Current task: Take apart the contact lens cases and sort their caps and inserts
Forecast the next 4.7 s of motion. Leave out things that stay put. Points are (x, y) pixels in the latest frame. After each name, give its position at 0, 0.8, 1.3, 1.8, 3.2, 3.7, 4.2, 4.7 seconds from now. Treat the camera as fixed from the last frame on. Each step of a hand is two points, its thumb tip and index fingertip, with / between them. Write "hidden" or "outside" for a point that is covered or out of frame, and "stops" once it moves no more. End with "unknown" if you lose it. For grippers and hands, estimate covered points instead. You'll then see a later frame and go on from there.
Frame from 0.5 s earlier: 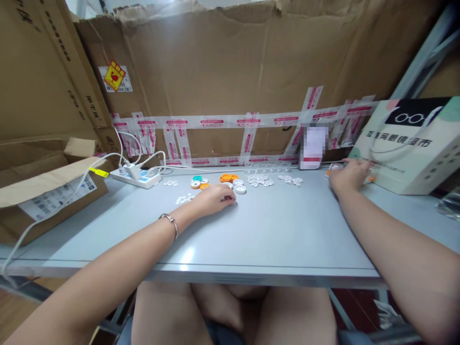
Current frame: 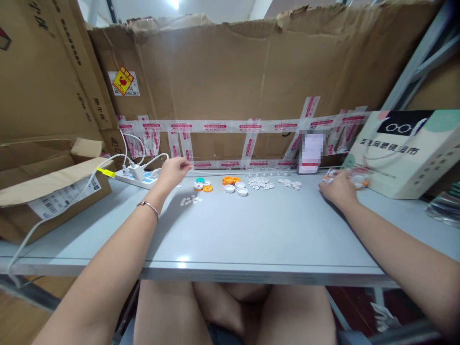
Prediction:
orange case base: hidden (232, 183) (236, 195) (235, 198) (234, 198) (234, 199) (234, 201) (230, 200)
clear dome cap: (330, 176) (232, 180) (235, 191) (234, 194) (233, 193) (235, 193) (250, 163) (243, 168)
left hand: (190, 167)/(191, 168) (170, 188)/(165, 187) (234, 193)/(232, 187) (233, 195)/(239, 188) (239, 208)/(237, 197) (239, 206)/(236, 191) (239, 206)/(233, 189) (237, 204)/(232, 188)
right hand: (322, 183)/(334, 175) (227, 192)/(227, 177) (228, 206)/(234, 196) (228, 206)/(234, 191) (228, 201)/(236, 196) (232, 194)/(231, 190) (250, 162)/(253, 156) (240, 172)/(243, 168)

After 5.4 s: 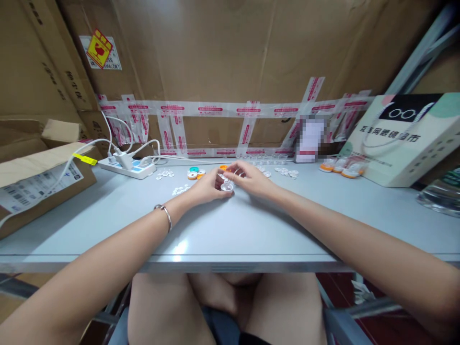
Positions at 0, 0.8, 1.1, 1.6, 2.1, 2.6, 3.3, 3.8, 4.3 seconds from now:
white plastic insert: hidden hidden hidden (228, 171) (233, 158) (231, 158) (235, 160) (239, 166) (241, 166)
left hand: (232, 196)/(228, 177) (231, 197)/(227, 181) (229, 197)/(226, 182) (230, 195)/(226, 181) (231, 183)/(228, 168) (233, 164)/(236, 161) (233, 166)/(238, 158) (235, 171)/(243, 166) (236, 171)/(244, 164)
right hand: (225, 175)/(226, 173) (224, 185)/(227, 186) (223, 185)/(226, 186) (224, 174)/(227, 174) (231, 163)/(225, 152) (233, 162)/(238, 164) (236, 167)/(231, 159) (237, 166)/(234, 168) (238, 161)/(237, 165)

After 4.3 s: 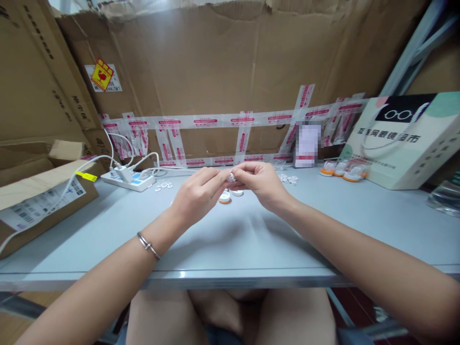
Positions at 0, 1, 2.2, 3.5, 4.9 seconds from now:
white plastic insert: (231, 177) (216, 167) (226, 166) (231, 178) (228, 176)
small white insert piece: (234, 176) (263, 172) hidden hidden hidden
left hand: (227, 182)/(235, 176) (219, 169)/(221, 165) (222, 173)/(226, 165) (228, 182)/(233, 178) (228, 181)/(226, 179)
right hand: (229, 172)/(229, 175) (262, 174)/(262, 175) (227, 173)/(227, 167) (230, 177)/(231, 180) (231, 169)/(231, 180)

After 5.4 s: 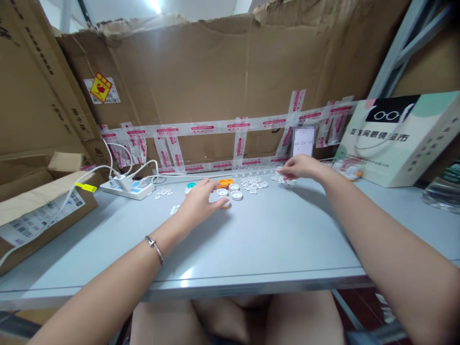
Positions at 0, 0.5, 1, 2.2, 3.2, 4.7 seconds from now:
orange case base: (225, 205) (226, 205) (231, 212) (231, 211) (230, 217) (230, 210)
white ring insert: (226, 201) (226, 202) (230, 209) (239, 187) hidden hidden
left hand: (228, 200)/(223, 189) (230, 207)/(222, 202) (236, 217)/(227, 208) (233, 214)/(232, 209) (230, 214)/(228, 213) (180, 203)/(179, 205)
right hand: (274, 173)/(281, 177) (288, 179)/(302, 183) (228, 223)/(229, 206) (235, 188)/(235, 181) (232, 221)/(233, 213) (232, 216)/(236, 210)

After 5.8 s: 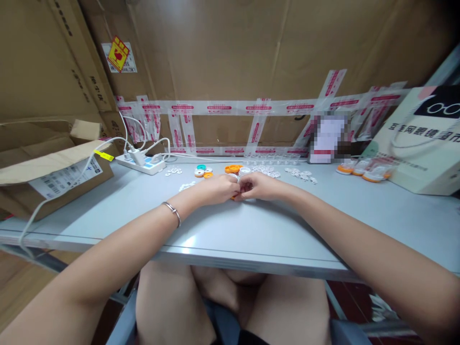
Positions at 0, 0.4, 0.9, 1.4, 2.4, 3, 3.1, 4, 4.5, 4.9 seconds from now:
tiny white gear: hidden (225, 172) (189, 182) hidden hidden hidden hidden hidden hidden hidden
left hand: (234, 195)/(234, 200) (223, 176)/(224, 179) (184, 182)/(185, 184) unknown

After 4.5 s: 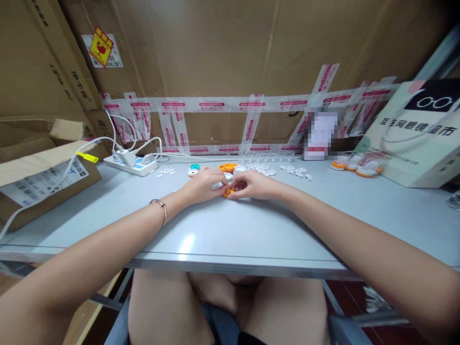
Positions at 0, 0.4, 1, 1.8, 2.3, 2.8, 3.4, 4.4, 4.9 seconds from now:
orange case base: (228, 193) (227, 192) (227, 194) (227, 193) (226, 194) (204, 167) (202, 172) stops
small white disc: hidden hidden hidden hidden hidden (227, 195) (227, 195) (189, 169) (175, 159)
left hand: (227, 186)/(226, 190) (224, 176)/(223, 178) (157, 181)/(157, 182) (223, 197)/(222, 186) (230, 202)/(230, 193) (208, 171)/(208, 165) (202, 172)/(201, 172) (224, 197)/(227, 202) (174, 163)/(176, 165)

